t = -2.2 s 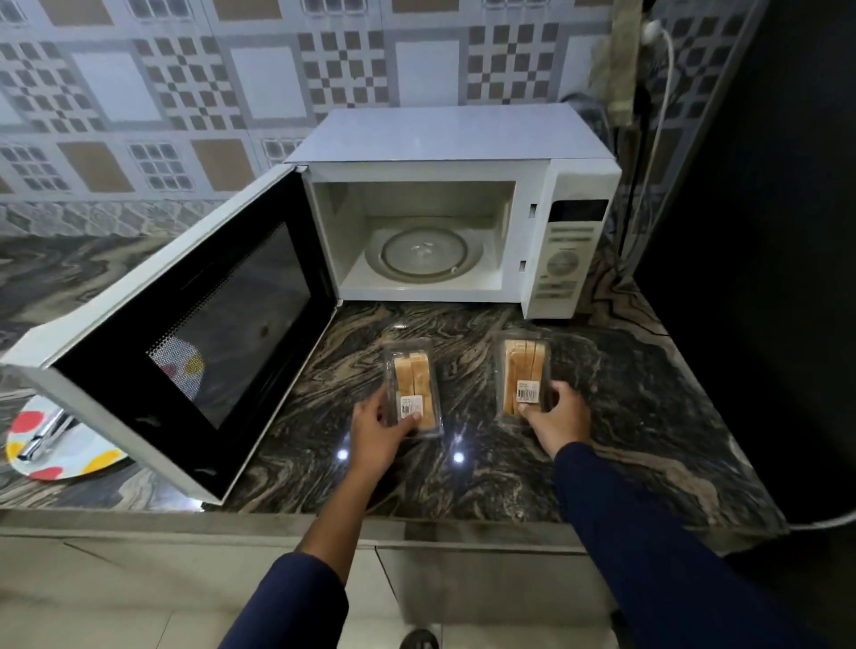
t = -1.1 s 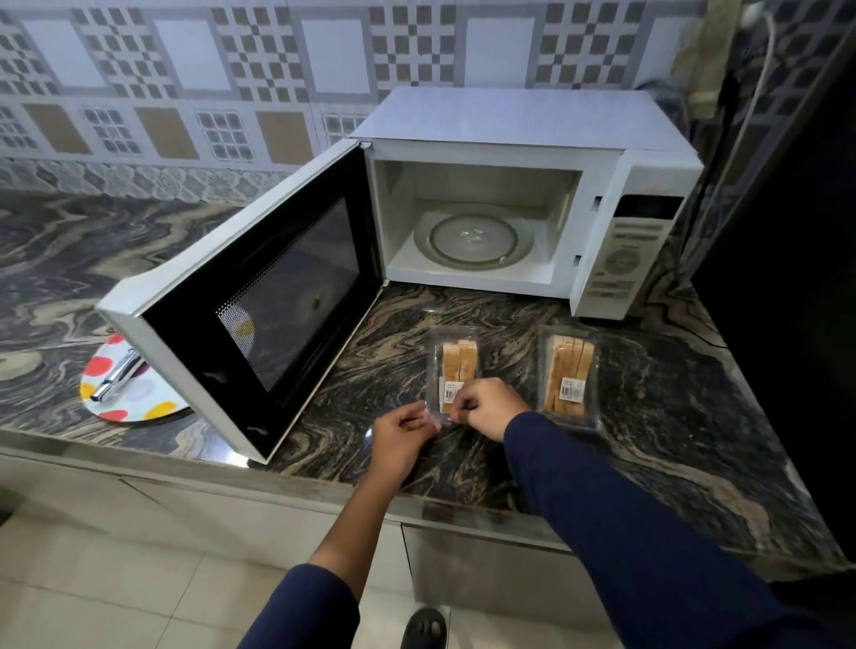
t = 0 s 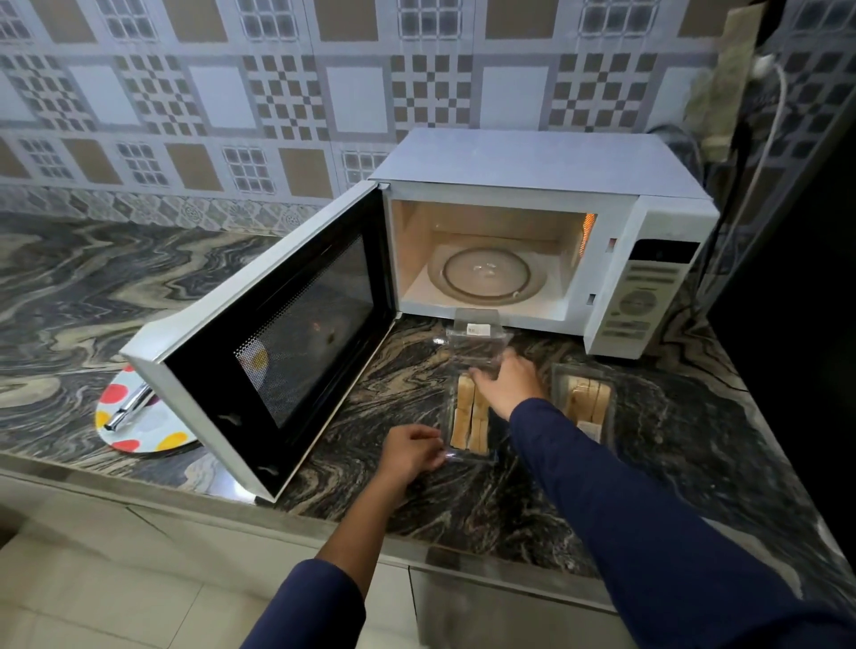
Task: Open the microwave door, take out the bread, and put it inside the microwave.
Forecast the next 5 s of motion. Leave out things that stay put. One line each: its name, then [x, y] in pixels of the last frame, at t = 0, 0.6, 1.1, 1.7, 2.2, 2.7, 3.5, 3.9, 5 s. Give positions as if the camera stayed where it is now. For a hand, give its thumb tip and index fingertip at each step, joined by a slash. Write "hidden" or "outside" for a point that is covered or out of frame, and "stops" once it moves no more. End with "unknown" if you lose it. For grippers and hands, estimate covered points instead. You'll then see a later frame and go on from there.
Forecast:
clear plastic sandwich box: [471, 412] [474, 408] [471, 409] [484, 394] stops
clear plastic sandwich box: [586, 405] [586, 405] [586, 405] [586, 405] [586, 405] [586, 405] [586, 405] [586, 405] [588, 425]
triangular bread sandwich: [471, 415] [469, 417] [532, 419] [540, 320] [508, 270] [503, 267] stops
left hand: [439, 444]/[443, 439] [448, 450]/[453, 447] [450, 444]/[457, 442] [428, 395]/[428, 393] [437, 345]/[431, 323] [438, 348]/[434, 331] [436, 404]/[427, 379] [458, 466]/[460, 458] [573, 482]/[565, 465]
right hand: [472, 368]/[494, 363] [451, 389]/[465, 389] [514, 394]/[541, 392] [530, 301]/[553, 305] [501, 250]/[516, 256] [481, 245]/[507, 243] [564, 331]/[571, 325] [596, 419]/[597, 418] [592, 469]/[588, 471]

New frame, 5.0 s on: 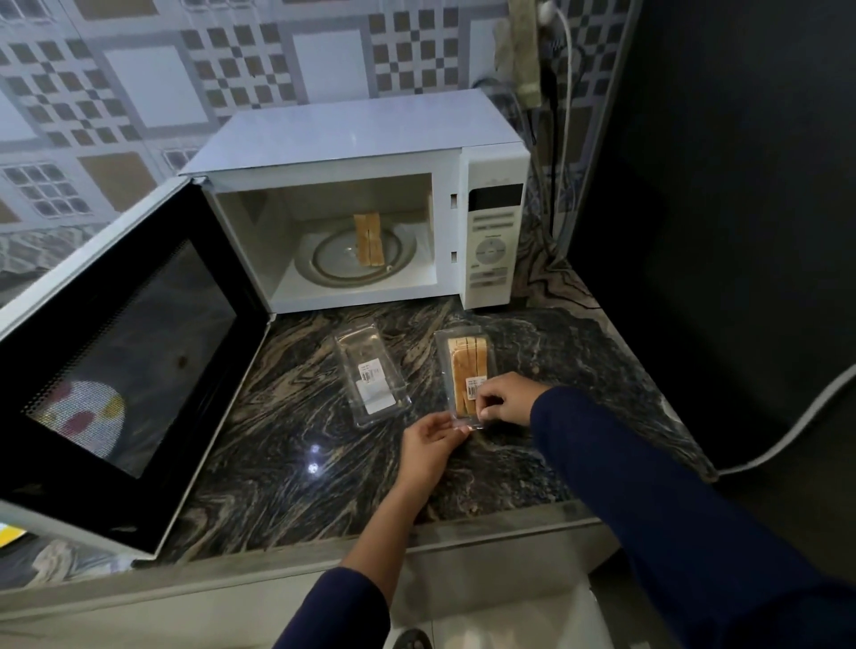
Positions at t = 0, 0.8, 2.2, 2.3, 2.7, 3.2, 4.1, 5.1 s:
triangular bread sandwich: [468, 373] [468, 373] [504, 380] [523, 384] [564, 362] [437, 276] [339, 245] [342, 236]
left hand: [466, 433]/[459, 419] [459, 418]/[456, 411] [463, 417]/[452, 408] [461, 415]/[449, 407] [438, 448]/[418, 424] [328, 443]/[308, 417] [317, 351]/[307, 341] [316, 346]/[302, 326]
right hand: [481, 415]/[479, 418] [480, 304]/[487, 297] [489, 369]/[515, 351] [506, 374]/[534, 358] [548, 348]/[584, 324] [415, 266]/[446, 244] [300, 218]/[340, 216] [325, 236]/[331, 218]

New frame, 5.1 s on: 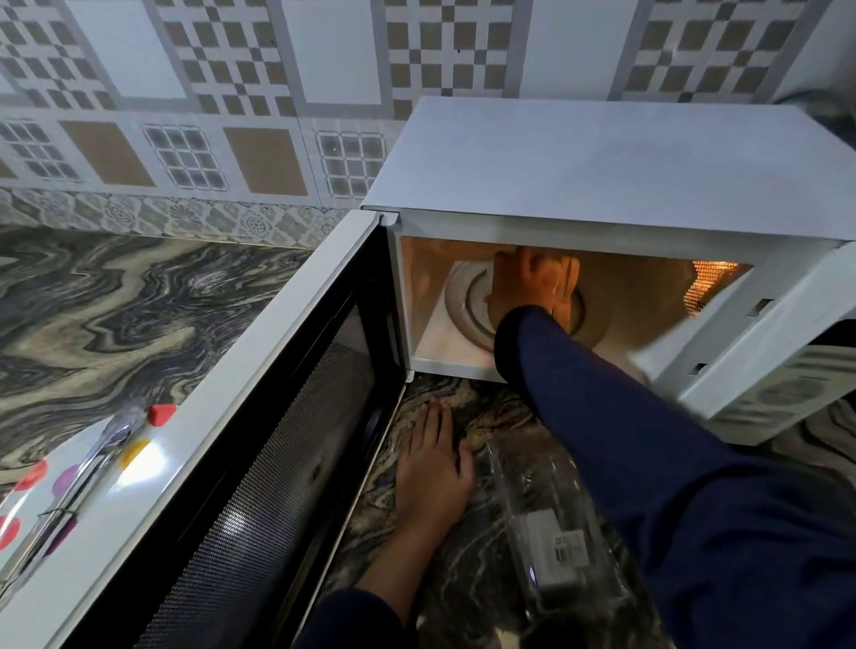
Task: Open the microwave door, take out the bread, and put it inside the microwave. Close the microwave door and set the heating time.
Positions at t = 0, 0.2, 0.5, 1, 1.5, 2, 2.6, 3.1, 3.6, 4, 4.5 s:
clear plastic sandwich box: [554, 529] [554, 529] [554, 529] [554, 529] [543, 548] [556, 563] [574, 603] [574, 603] [574, 603] [574, 603] [568, 589]
clear plastic sandwich box: [705, 550] [705, 550] [705, 550] [705, 550] [705, 550] [705, 550] [705, 550] [704, 561] [718, 588] [722, 613] [696, 585]
left hand: [464, 438]/[445, 398] [465, 440]/[444, 399] [463, 439]/[442, 404] [485, 493]/[486, 490] [514, 599]/[517, 616] [515, 616]/[522, 633] outside [702, 622]/[665, 613] outside outside [624, 624]/[489, 544]
right hand: [500, 285]/[509, 258] [488, 301]/[501, 257] [505, 320]/[518, 272] [572, 467]/[596, 428] [582, 607]/[579, 564] [596, 634]/[606, 644] outside [788, 623]/[767, 611] outside outside/[786, 642] [663, 625]/[747, 558]

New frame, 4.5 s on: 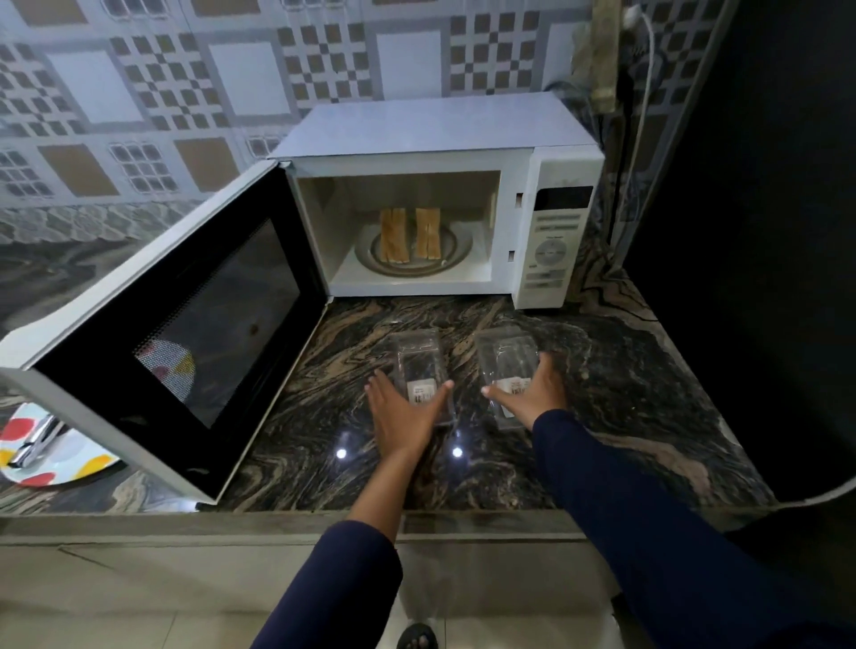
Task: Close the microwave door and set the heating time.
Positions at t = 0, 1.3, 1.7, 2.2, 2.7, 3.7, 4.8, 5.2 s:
clear plastic sandwich box: [421, 377] [369, 106] [392, 89] [388, 101] stops
clear plastic sandwich box: [510, 376] [488, 90] [472, 87] [466, 95] stops
microwave door with dark window: [194, 332] [194, 332] [194, 332] [194, 332] [194, 332] [249, 338] [390, 248] [390, 244]
left hand: [451, 383]/[376, 369] [414, 134]/[351, 98] [417, 90]/[377, 89] [396, 86]/[355, 96] [308, 94]/[298, 79] [144, 423]/[170, 427] [510, 268]/[506, 281] [515, 252]/[501, 279]
right hand: [482, 391]/[538, 354] [463, 122]/[515, 59] [446, 85]/[496, 66] [444, 100]/[490, 97] [440, 122]/[456, 118] [87, 362]/[104, 355] [510, 207]/[513, 170] [515, 189]/[553, 132]

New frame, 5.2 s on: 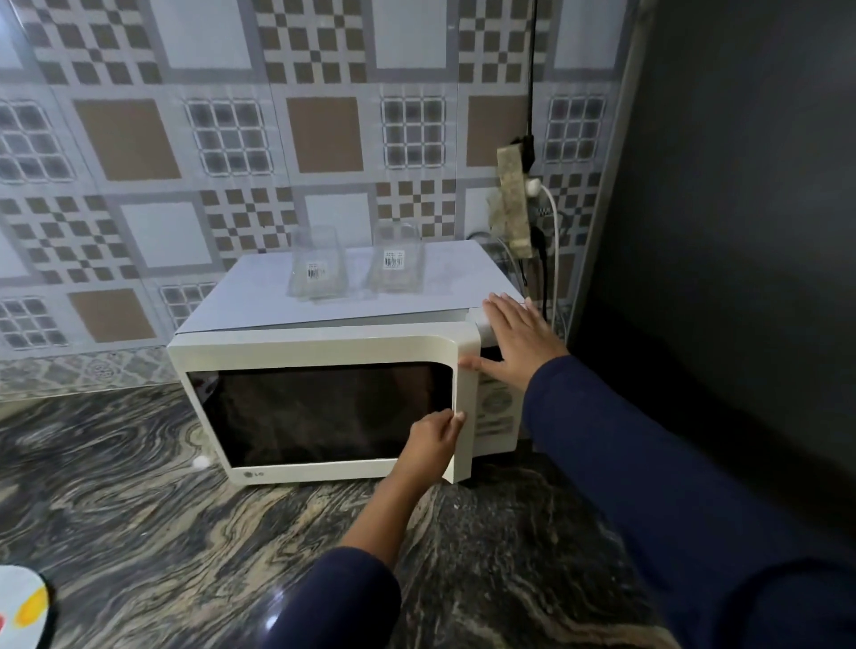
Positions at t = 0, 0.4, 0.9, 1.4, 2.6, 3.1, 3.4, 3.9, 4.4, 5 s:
left hand: [463, 411]/[451, 440] [461, 412]/[467, 422] [460, 402]/[462, 418] [457, 404]/[457, 427] [457, 409]/[457, 432] [457, 410]/[458, 432] [457, 410]/[462, 427] [438, 503]/[426, 475] stops
right hand: [456, 357]/[485, 295] [456, 339]/[487, 312] [454, 333]/[486, 324] [506, 363]/[526, 301] [495, 411]/[511, 386] [497, 399]/[514, 376] [501, 398]/[518, 380] [494, 488]/[503, 460] [498, 502]/[502, 467] [501, 503]/[502, 466]

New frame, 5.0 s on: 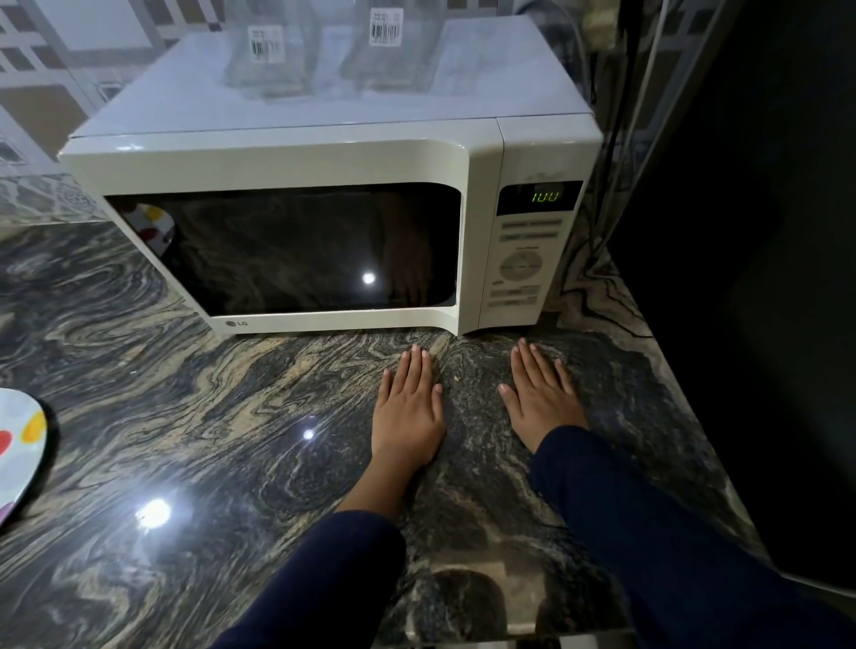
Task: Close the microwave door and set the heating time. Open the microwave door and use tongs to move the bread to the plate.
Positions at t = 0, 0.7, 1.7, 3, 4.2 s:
microwave door with dark window: [292, 241] [292, 241] [292, 241] [309, 251] [306, 302]
left hand: [436, 382]/[423, 345] [437, 381]/[425, 344] [436, 381]/[423, 344] [474, 222]/[482, 244] [449, 312]/[454, 348]
right hand: [507, 384]/[516, 342] [503, 379]/[516, 342] [512, 304]/[539, 295] [552, 162]/[526, 125] [547, 171]/[536, 124]

